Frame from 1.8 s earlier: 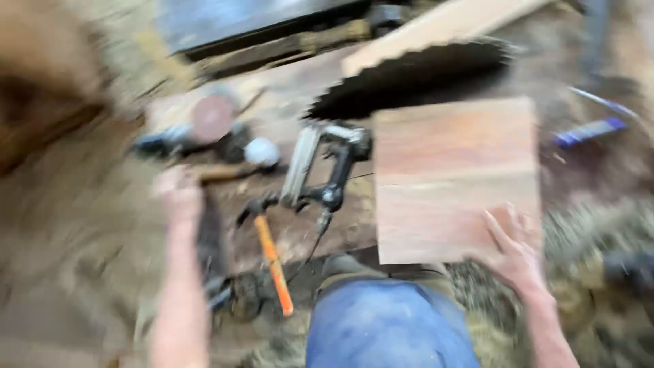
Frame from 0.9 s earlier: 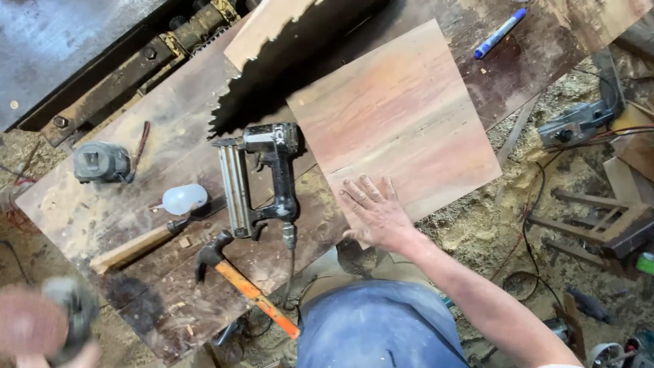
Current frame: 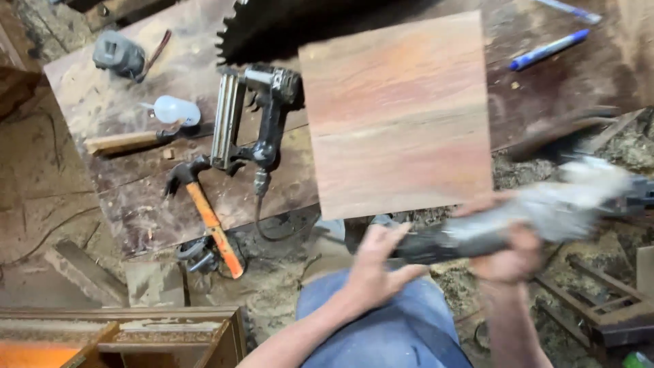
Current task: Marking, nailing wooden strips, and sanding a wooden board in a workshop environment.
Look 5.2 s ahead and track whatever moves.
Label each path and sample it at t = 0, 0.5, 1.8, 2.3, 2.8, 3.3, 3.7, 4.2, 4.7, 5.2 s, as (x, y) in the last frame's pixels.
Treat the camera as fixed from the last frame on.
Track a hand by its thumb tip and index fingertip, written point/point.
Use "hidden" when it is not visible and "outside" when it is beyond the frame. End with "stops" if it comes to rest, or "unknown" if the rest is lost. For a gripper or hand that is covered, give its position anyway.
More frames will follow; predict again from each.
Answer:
grey angle grinder with sanding disc: (516, 220) (482, 236) (442, 162) (360, 162) (379, 166) (486, 157) (473, 160) (432, 163) (403, 171) (341, 161)
left hand: (423, 268)/(410, 224) (394, 267)/(380, 256) (334, 213)/(324, 213) (336, 216)/(330, 211) (336, 218)/(329, 215) (334, 217)/(330, 212) (334, 216)/(331, 210) (335, 216)/(331, 211) (335, 216)/(330, 211) (337, 217)/(326, 215)
right hand: (504, 228)/(483, 207) (454, 238)/(478, 207) (415, 160)/(437, 150) (334, 179)/(352, 174) (349, 176)/(369, 168) (457, 148)/(474, 149) (443, 156)/(456, 157) (410, 167)/(422, 164) (378, 174)/(393, 172) (308, 172)/(335, 165)

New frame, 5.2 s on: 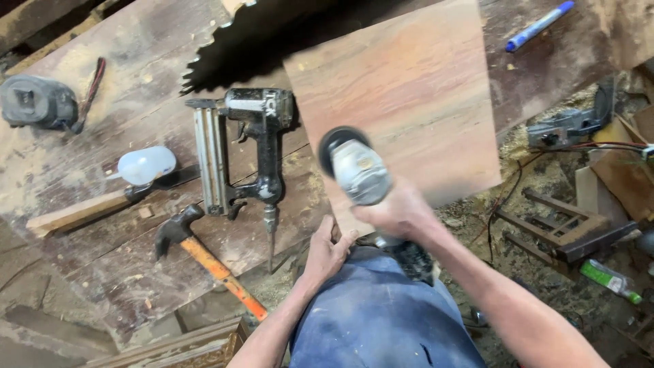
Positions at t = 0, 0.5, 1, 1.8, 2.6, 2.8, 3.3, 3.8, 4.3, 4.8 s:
grey angle grinder with sanding disc: (370, 192) (449, 175) (447, 162) (516, 167) (425, 284) (385, 285) (346, 294) (391, 275) (469, 246) (456, 249)
square pinkish wooden board: (396, 114) (395, 117) (392, 119) (387, 115) (416, 134) (413, 133) (409, 135) (416, 130) (419, 120) (423, 120)
left hand: (354, 233)/(342, 232) (351, 235)/(342, 233) (351, 236)/(343, 232) (350, 234)/(338, 233) (425, 170)/(422, 128) (418, 164)/(420, 127) (414, 161)/(419, 127) (417, 164)/(422, 131) stops
right hand: (338, 213)/(356, 191) (417, 194)/(433, 171) (414, 173)/(430, 156) (488, 164)/(499, 156) (446, 278)/(425, 265) (404, 276)/(383, 268) (365, 277)/(342, 273) (406, 260)/(385, 255) (485, 237)/(455, 229) (472, 240)/(445, 230)

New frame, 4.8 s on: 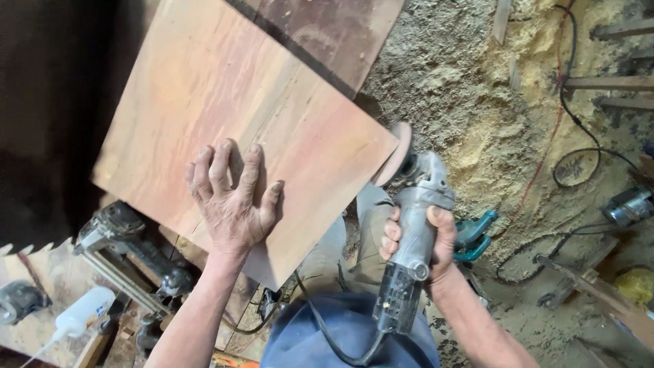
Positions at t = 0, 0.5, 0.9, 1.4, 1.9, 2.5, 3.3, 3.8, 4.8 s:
grey angle grinder with sanding disc: (414, 233) (434, 219) (480, 186) (493, 153) (486, 221) (423, 301) (325, 304) (332, 310) (327, 305)
square pinkish wooden board: (243, 138) (242, 129) (250, 116) (261, 105) (261, 152) (249, 150) (238, 125) (232, 133) (228, 131)
left hand: (281, 183)/(257, 151) (280, 180)/(258, 148) (281, 177)/(261, 149) (283, 176)/(263, 148) (287, 221)/(277, 178) (308, 258)/(310, 197) (287, 190)/(268, 147) (285, 188)/(264, 147) (283, 189)/(261, 148)
right hand: (429, 212)/(392, 215) (442, 201)/(409, 208) (474, 174)/(443, 179) (481, 148)/(465, 167) (496, 210)/(460, 213) (446, 287)/(409, 276) (350, 292)/(324, 276) (350, 300)/(325, 288) (353, 291)/(324, 282)

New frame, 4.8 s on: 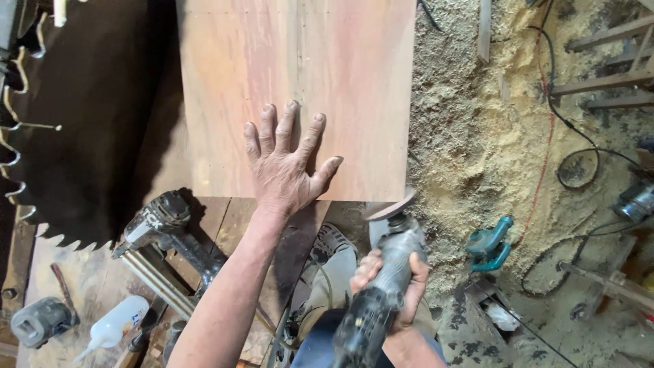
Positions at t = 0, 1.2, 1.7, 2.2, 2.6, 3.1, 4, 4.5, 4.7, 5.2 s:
grey angle grinder with sanding disc: (388, 276) (513, 225) (464, 114) (385, 313) (486, 278) (471, 212) (470, 220) (445, 279) (442, 298) (451, 263)
square pinkish wooden board: (298, 94) (305, 86) (318, 73) (318, 73) (295, 93) (283, 93) (277, 88) (276, 90) (280, 94) (321, 84)
left hand: (340, 157)/(322, 116) (340, 152)/(325, 114) (491, 190)/(437, 166) (407, 295)/(381, 291) (474, 274)/(475, 261) (452, 219)/(449, 209) (449, 222)/(451, 211) (441, 266)/(426, 268) (433, 280)/(414, 278) (452, 253)/(416, 252)
right hand: (414, 257)/(382, 255) (533, 208)/(485, 212) (440, 171)/(427, 146) (477, 219)/(408, 222) (394, 143)/(350, 169) (394, 149)/(334, 182) (391, 139)/(335, 182) (392, 143)/(334, 183) (396, 138)/(343, 178) (404, 124)/(348, 140)

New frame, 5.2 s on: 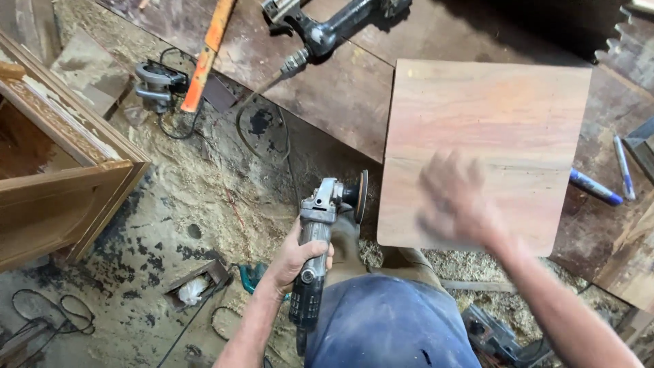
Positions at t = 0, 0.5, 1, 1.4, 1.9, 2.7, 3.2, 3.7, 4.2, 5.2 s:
grey angle grinder with sanding disc: (316, 245) (325, 254) (339, 251) (338, 249) (337, 259) (340, 248) (339, 258) (337, 236) (335, 222) (339, 214)
square pinkish wooden board: (482, 156) (474, 178) (478, 177) (482, 177) (480, 180) (483, 179) (481, 181) (482, 187) (482, 189) (484, 183)
left hand: (327, 247)/(321, 219) (337, 253)/(329, 231) (350, 254)/(345, 233) (352, 249)/(342, 229) (350, 259)/(342, 238) (352, 246)/(345, 228) (353, 261)/(344, 237) (349, 235)/(343, 214) (346, 218)/(338, 204) (352, 213)/(347, 203)
right hand: (424, 216)/(419, 170) (456, 99)/(479, 87) (453, 104)/(476, 91) (454, 103)/(475, 92) (453, 109)/(472, 92) (450, 111)/(470, 92) stops

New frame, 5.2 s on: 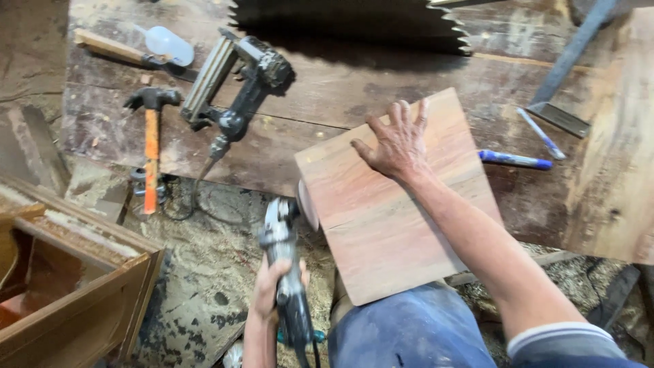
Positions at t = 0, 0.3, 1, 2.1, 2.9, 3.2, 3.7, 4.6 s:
grey angle grinder with sanding disc: (285, 266) (294, 316) (288, 318) (397, 286) (455, 308) (351, 308) (301, 275) (265, 274)
square pinkish wooden board: (404, 196) (403, 197) (401, 187) (360, 155) (360, 155) (355, 159) (355, 153) (359, 156)
left hand: (293, 263)/(294, 251) (299, 329)/(306, 321) (300, 333)/(296, 303) (358, 359)/(368, 321) (283, 194)/(283, 170) (288, 181)/(292, 146) (285, 173)/(293, 144) (279, 171)/(287, 140)
right hand: (354, 145)/(368, 121) (355, 145)/(371, 114) (453, 230)/(462, 213) (384, 288)/(382, 268) (427, 312)/(440, 292) (329, 307)/(353, 295) (281, 278)/(305, 279) (257, 276)/(278, 271)

